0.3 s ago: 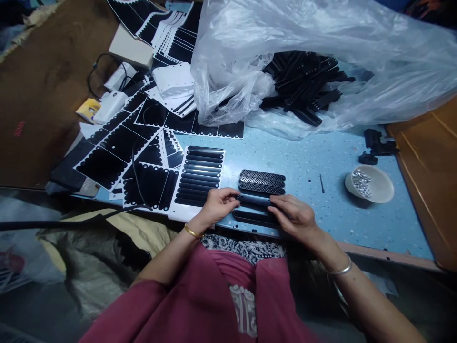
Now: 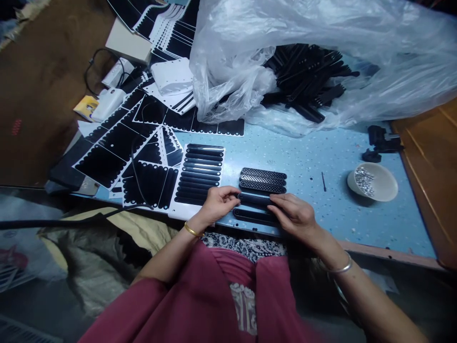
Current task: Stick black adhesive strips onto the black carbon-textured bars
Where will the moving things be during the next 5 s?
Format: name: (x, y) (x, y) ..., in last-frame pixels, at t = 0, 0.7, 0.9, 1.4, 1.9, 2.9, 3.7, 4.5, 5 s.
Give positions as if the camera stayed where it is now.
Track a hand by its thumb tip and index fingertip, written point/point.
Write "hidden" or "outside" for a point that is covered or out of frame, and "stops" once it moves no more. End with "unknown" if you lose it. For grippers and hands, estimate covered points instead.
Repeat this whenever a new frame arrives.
black adhesive strip: (255, 199) (255, 198) (256, 198) (257, 197) (262, 200) (268, 199) stops
black carbon-textured bar: (255, 203) (255, 202) (256, 201) (257, 201) (263, 203) (268, 203) stops
left hand: (240, 201)/(242, 194) (243, 194)/(243, 195) (244, 194)/(243, 195) (244, 194)/(243, 195) (245, 194)/(243, 195) (263, 209)/(265, 192) (262, 202)/(272, 201) (257, 204)/(272, 207) (252, 201)/(265, 206)
right hand: (272, 206)/(267, 201) (271, 206)/(264, 200) (272, 205)/(266, 199) (272, 204)/(268, 199) (289, 204)/(284, 198) (281, 209)/(279, 199) (279, 206)/(271, 201) (279, 206)/(275, 203) (280, 206)/(274, 208)

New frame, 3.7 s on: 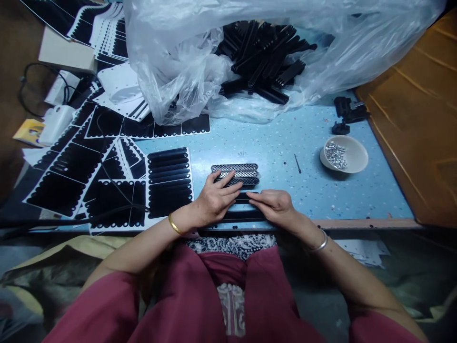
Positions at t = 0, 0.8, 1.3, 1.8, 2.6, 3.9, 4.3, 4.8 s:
white backing sheet of black adhesive strips: (170, 186) (170, 186) (170, 186) (170, 186) (170, 186) (171, 211) (172, 210) (169, 211)
black adhesive strip: (241, 197) (243, 196) (240, 195) (231, 196) (229, 193) (230, 205) stops
black carbon-textured bar: (241, 200) (243, 199) (240, 198) (231, 200) (230, 196) (231, 207) stops
left hand: (234, 200)/(244, 196) (229, 202)/(245, 202) (225, 201)/(239, 202) (172, 210)/(178, 201) (147, 243)/(150, 250) (151, 258)/(161, 241) (147, 250)/(157, 242) (145, 249)/(151, 243)
right hand: (252, 201)/(243, 196) (252, 200)/(248, 197) (253, 200)/(247, 203) (246, 216)/(249, 204) (244, 189)/(253, 195) (163, 238)/(159, 226) (166, 245)/(161, 237) (159, 241)/(156, 240)

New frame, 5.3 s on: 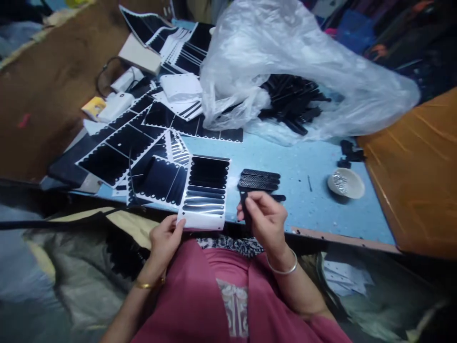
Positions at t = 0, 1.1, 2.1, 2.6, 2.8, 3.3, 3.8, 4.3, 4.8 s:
white backing sheet of black adhesive strips: (206, 191) (210, 181) stops
black adhesive strip: (245, 208) (282, 200) (261, 186) (258, 192) stops
left hand: (185, 221)/(180, 217) (251, 194)/(247, 190) (243, 189)/(245, 187) (244, 191)/(247, 185) (245, 190)/(248, 186) (245, 191)/(248, 186) (247, 187)/(249, 187) stops
right hand: (244, 202)/(239, 204) (300, 207)/(297, 203) (285, 193)/(282, 192) (277, 194)/(273, 192) (274, 193)/(269, 190) (272, 193)/(266, 190) (272, 193)/(266, 191) (272, 194)/(268, 190) (273, 193)/(270, 190)

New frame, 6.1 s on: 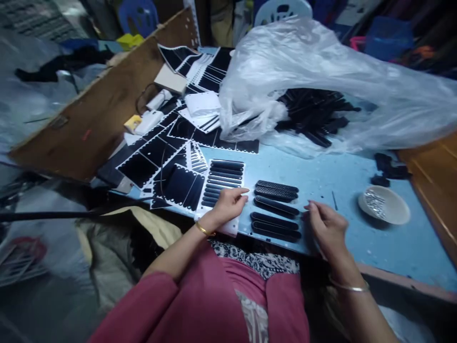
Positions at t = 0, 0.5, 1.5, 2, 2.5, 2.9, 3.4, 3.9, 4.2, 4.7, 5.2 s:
white backing sheet of black adhesive strips: (222, 191) (217, 192) (219, 200) (227, 201) (225, 205) (209, 194) (211, 187) stops
black adhesive strip: hidden hidden (215, 217) (241, 201) (249, 204) (256, 220) (268, 219) (280, 201) (277, 202) (278, 189) (272, 193)
left hand: (243, 196)/(247, 192) (188, 216)/(187, 214) (204, 220)/(205, 219) (201, 219)/(200, 220) (206, 214)/(204, 219) (214, 210)/(212, 214) (257, 209)/(251, 216) (258, 192)/(255, 198) (257, 197)/(255, 202) (256, 191)/(259, 187) (256, 195)/(259, 190)
right hand: (306, 205)/(301, 205) (204, 223)/(204, 212) (209, 221)/(204, 216) (248, 193)/(244, 195) (262, 192)/(258, 195) (250, 218)/(247, 215) (283, 229)/(279, 216) (298, 213)/(292, 206) (295, 210)/(290, 208) (298, 197)/(293, 195) (289, 200)/(283, 194)

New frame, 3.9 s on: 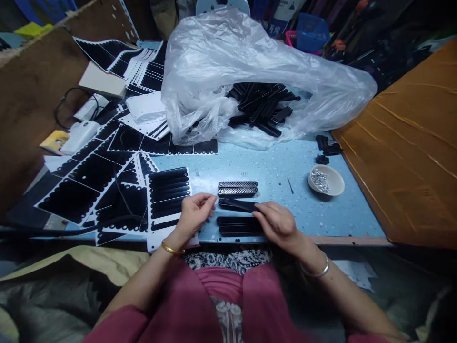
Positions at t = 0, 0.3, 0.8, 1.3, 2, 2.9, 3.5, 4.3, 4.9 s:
black adhesive strip: (240, 204) (240, 203) (240, 189) (235, 195) (232, 195) (233, 194) (233, 194) (233, 196) (240, 196)
black carbon-textured bar: (237, 191) (237, 191) (235, 192) (236, 199) (234, 199) (234, 198) (234, 199) (233, 200) (240, 199)
left hand: (217, 199)/(217, 205) (221, 203)/(221, 207) (220, 196)/(222, 191) stops
right hand: (257, 213)/(251, 207) (256, 208)/(252, 207) (258, 194)/(254, 192) (250, 199)/(244, 194) (246, 200)/(240, 195) (246, 198)/(240, 195) (246, 199)/(241, 195) (247, 197)/(242, 195) (269, 189)/(262, 187)

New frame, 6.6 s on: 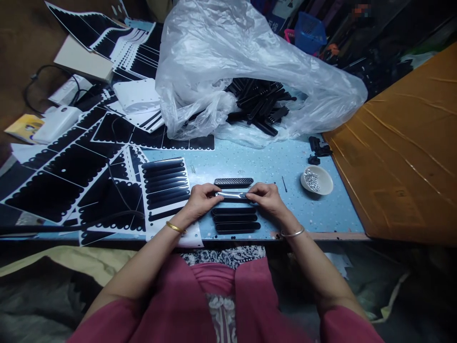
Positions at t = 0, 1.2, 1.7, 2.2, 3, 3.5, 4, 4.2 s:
white backing sheet of black adhesive strips: (167, 195) (167, 195) (167, 195) (167, 195) (163, 206) (169, 227) (172, 222) (170, 221)
black adhesive strip: (232, 195) (230, 195) (229, 195) (233, 197) (228, 204) stops
black carbon-textured bar: (232, 198) (230, 198) (229, 197) (233, 199) (228, 207) stops
left hand: (222, 197)/(223, 193) (222, 198)/(222, 194) (229, 197)/(221, 194) (221, 191)/(221, 195) (127, 245)/(135, 252) (144, 255)/(145, 252) (149, 248)/(152, 243) (151, 243)/(154, 236)
right hand: (246, 195)/(250, 198) (240, 185)/(249, 198) (232, 191)/(242, 198) (246, 187)/(250, 198) (159, 247)/(157, 238) (163, 275)/(158, 268) (159, 243)/(155, 234) (164, 228)/(158, 228)

